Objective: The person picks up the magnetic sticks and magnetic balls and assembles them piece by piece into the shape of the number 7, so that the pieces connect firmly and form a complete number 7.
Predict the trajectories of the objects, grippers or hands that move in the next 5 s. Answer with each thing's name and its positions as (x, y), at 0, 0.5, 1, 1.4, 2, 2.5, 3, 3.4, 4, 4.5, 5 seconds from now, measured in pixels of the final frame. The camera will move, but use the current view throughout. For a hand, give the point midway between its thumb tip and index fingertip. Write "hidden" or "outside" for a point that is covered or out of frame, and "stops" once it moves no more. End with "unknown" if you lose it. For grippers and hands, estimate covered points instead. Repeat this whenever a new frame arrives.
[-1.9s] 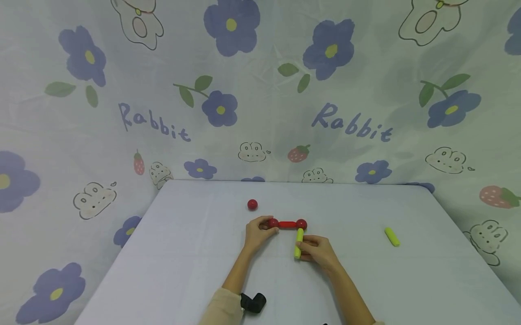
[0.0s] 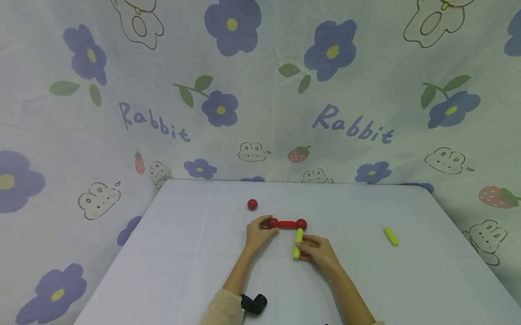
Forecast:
left hand: (271, 224) (270, 225) (271, 224) (269, 224) (267, 235) (285, 240) (291, 242) (295, 244) stops

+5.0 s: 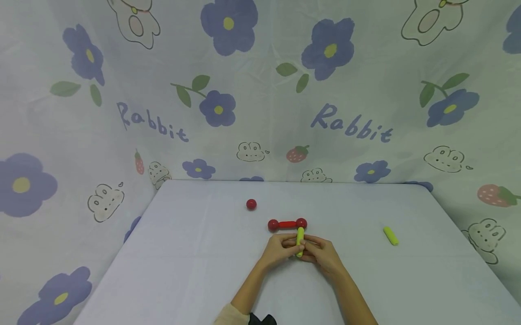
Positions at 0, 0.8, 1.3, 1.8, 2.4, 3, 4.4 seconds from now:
right hand: (298, 242) (298, 243) (301, 246) (305, 248) (340, 249) (377, 240) (390, 240)

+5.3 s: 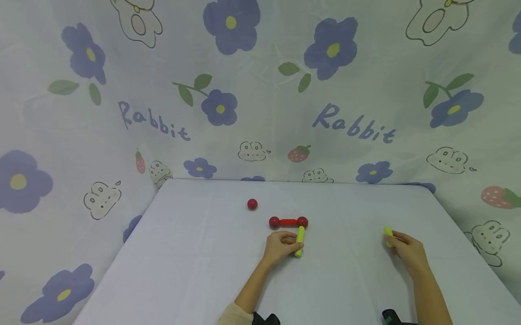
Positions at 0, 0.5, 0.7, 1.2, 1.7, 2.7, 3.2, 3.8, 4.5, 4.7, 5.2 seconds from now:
short yellow magnetic stick: (389, 237) (364, 247) (356, 249) (339, 258) (321, 265) (300, 267) (296, 265) (295, 265) (297, 261) (297, 261) (297, 256)
left hand: (296, 244) (296, 244) (295, 244) (296, 243) (296, 243) (296, 243) (296, 243) (295, 242) (284, 236) (270, 228) (243, 208)
right hand: (388, 237) (365, 247) (357, 249) (338, 258) (319, 265) (296, 266) (292, 263) (291, 261) (292, 257) (293, 257) (294, 252)

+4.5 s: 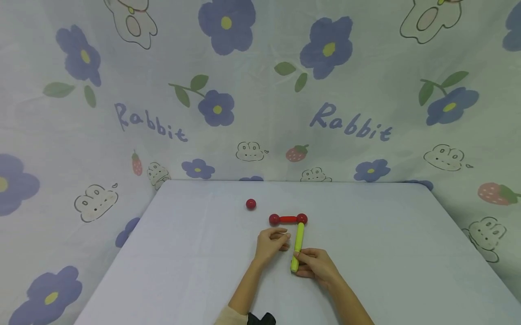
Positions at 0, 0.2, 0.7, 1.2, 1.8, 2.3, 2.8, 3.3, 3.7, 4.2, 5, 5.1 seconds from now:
red magnetic ball: (251, 204) (251, 204) (251, 204) (251, 204) (250, 204) (250, 208) (255, 217) (270, 233) (278, 240) (281, 252) (285, 260) (285, 261)
short yellow magnetic stick: (296, 261) (296, 261) (296, 256) (296, 252) stops
left hand: (283, 236) (268, 228) (241, 209) (243, 204) (246, 205) (246, 209) (251, 219) (266, 236) (273, 244) (277, 255) (283, 264) (284, 265)
right hand: (291, 257) (292, 256) (292, 252) (293, 248) stops

